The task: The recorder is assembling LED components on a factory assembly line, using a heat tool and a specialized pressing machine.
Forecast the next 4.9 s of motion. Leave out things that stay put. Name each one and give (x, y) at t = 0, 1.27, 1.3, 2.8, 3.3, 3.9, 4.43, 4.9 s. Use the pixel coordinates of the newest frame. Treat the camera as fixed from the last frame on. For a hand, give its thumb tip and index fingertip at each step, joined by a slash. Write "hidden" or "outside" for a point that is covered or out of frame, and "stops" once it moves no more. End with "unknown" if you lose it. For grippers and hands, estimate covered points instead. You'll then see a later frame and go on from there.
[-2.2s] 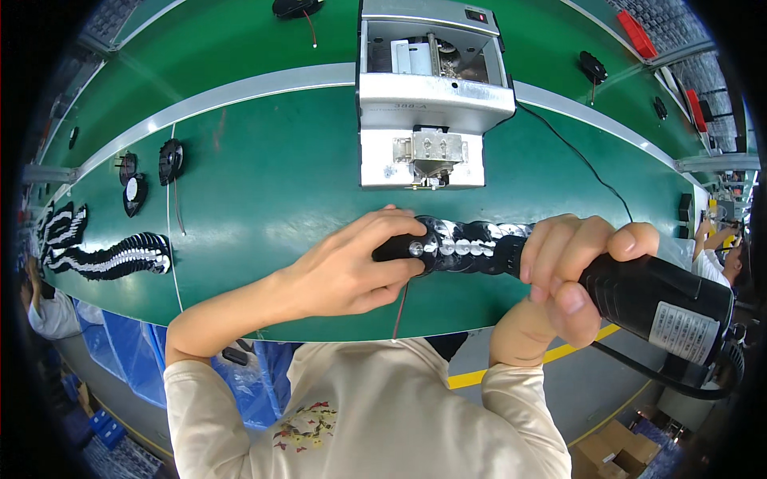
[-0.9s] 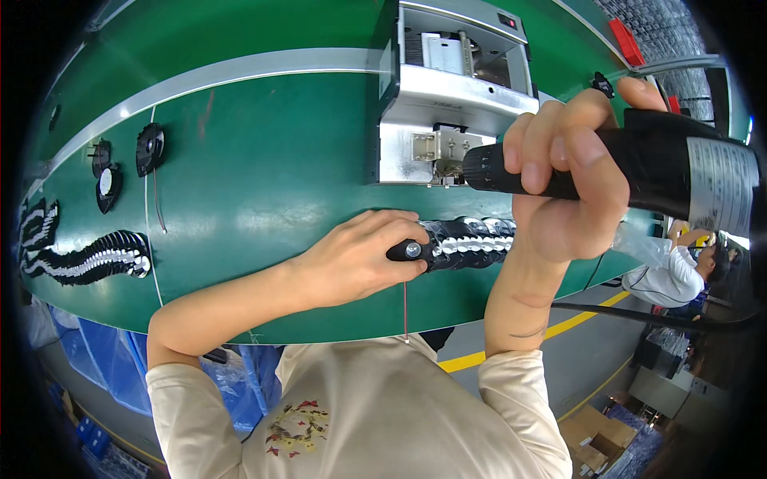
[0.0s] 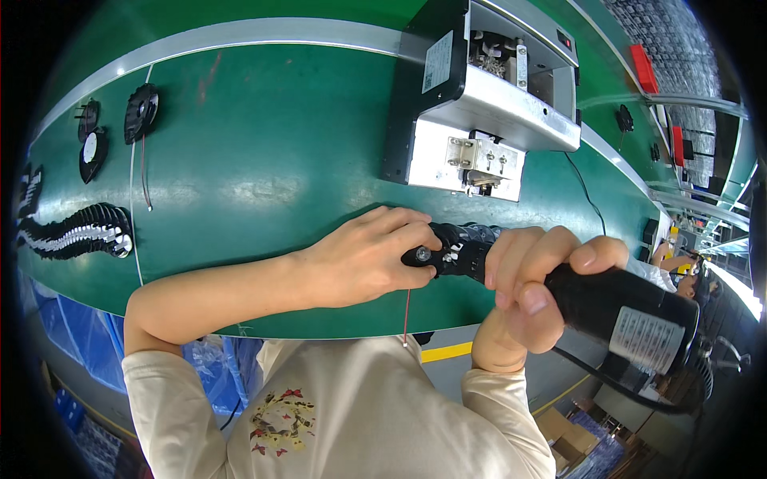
black electric screwdriver: (593, 299) (638, 231) (639, 241) (653, 258) (620, 306) (557, 349) (607, 337) (581, 263)
left hand: (404, 280)/(427, 273) (402, 272)/(422, 266) (400, 272)/(422, 266) (401, 271)/(420, 266) (405, 272)/(421, 266) (410, 276)/(419, 271) (396, 282)/(425, 267) (388, 272)/(419, 263)
right hand: (517, 291)/(584, 254) (606, 220)/(666, 147) (605, 230)/(668, 154) (635, 239)/(695, 175) (582, 301)/(654, 247) (484, 335)/(554, 313) (560, 342)/(628, 303) (497, 232)/(556, 194)

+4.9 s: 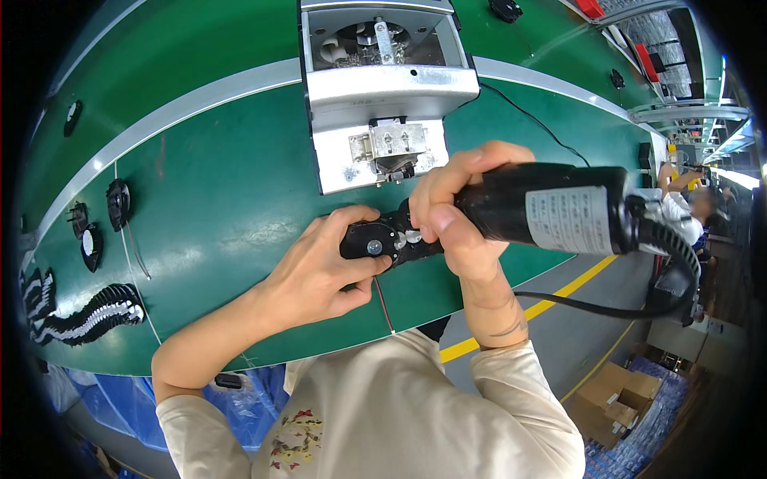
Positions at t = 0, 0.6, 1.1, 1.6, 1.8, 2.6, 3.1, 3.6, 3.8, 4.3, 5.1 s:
black electric screwdriver: (527, 210) (614, 230) (631, 227) (634, 65) (660, 116) (631, 237) (625, 242) (619, 228) (600, 193) (546, 139) (532, 95)
black LED housing with red wire: (369, 243) (334, 283) (195, 6) stops
black LED housing with red wire: (73, 116) (73, 116) (73, 116) (108, 82) (93, 72) (291, 261) (380, 244) (384, 240) (376, 241) (367, 247) (368, 244)
black cover plate with clear lens: hidden (390, 240) (390, 240) (390, 240) (390, 240) (390, 240) (389, 241) (390, 239) (379, 240) (372, 246) (371, 244)
left hand: (362, 277)/(385, 260) (307, 301)/(331, 273) (110, 98)/(106, 76) (112, 89)/(109, 72) (94, 78)/(93, 62) (294, 287)/(300, 266) (381, 275)/(399, 257) (383, 271)/(399, 256) (373, 274)/(387, 259) (373, 274)/(389, 263) (370, 273)/(378, 262)
right hand: (422, 207)/(467, 147) (556, 220)/(608, 131) (662, 240)/(667, 142) (650, 38)/outside (715, 135)/(706, 63) (634, 277)/(665, 167) (625, 292)/(654, 156) (629, 289)/(665, 135) (657, 211)/(657, 48) (547, 148)/(531, 22) (528, 89)/outside

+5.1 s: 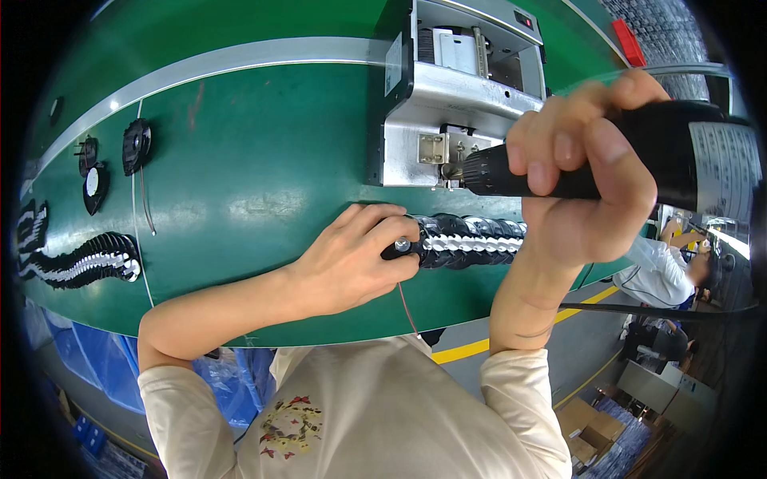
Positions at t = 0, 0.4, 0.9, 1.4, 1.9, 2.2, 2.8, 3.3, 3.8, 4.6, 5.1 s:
black electric screwdriver: (623, 162) (592, 277) (589, 280) (573, 268) (559, 298) (650, 244) (570, 313) (535, 355) (631, 279) (650, 261) (669, 120)
black LED housing with red wire: (400, 244) (398, 247) (399, 245) (398, 246) (399, 246) (403, 249) (400, 248) (402, 250) (400, 244) outside outside
black cover plate with clear lens: (403, 244) (403, 246) (404, 245) (403, 245) (404, 245) (407, 249) (404, 247) (406, 249) (403, 246) outside outside
left hand: (393, 272)/(405, 264) (391, 273)/(409, 264) (394, 274)/(410, 265) (398, 273)/(409, 265) (390, 277)/(411, 266) (390, 276)/(411, 266) (397, 275)/(411, 264) (392, 282)/(412, 269) (388, 277)/(409, 262) (207, 32)/outside (141, 46)/(142, 16)
right hand: (622, 156)/(623, 67) (581, 299)/(617, 223) (563, 297)/(611, 225) (530, 268)/(568, 201) (473, 289)/(531, 236) (641, 243)/(702, 167) (545, 323)/(607, 259) (459, 345)/(517, 324) (622, 267)/(663, 228) (647, 246)/(669, 213) (705, 128)/(705, 90)

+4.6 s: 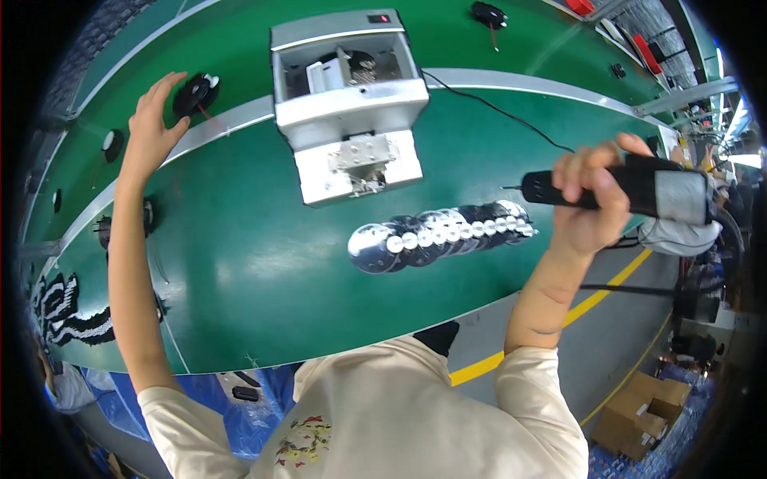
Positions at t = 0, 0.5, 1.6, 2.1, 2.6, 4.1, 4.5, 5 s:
black electric screwdriver: (617, 192) (552, 28) (577, 209) (569, 214) (502, 154) (450, 215) (443, 112) (444, 131)
black LED housing with red wire: (113, 145) (126, 131) (251, 243) (358, 256) (370, 250) (358, 254) (353, 251) (351, 251)
left hand: (178, 117)/(182, 77) (133, 132)/(127, 107) (249, 275)/(248, 254) (363, 285)/(380, 270) (377, 279)/(387, 267) (370, 278)/(383, 271) stops
right hand: (605, 176)/(620, 130) (591, 7)/outside (595, 236)/(620, 132) (564, 256)/(596, 147) (489, 152)/(506, 16) (407, 234)/(434, 147) (415, 116)/(419, 24) (420, 128)/(412, 23)

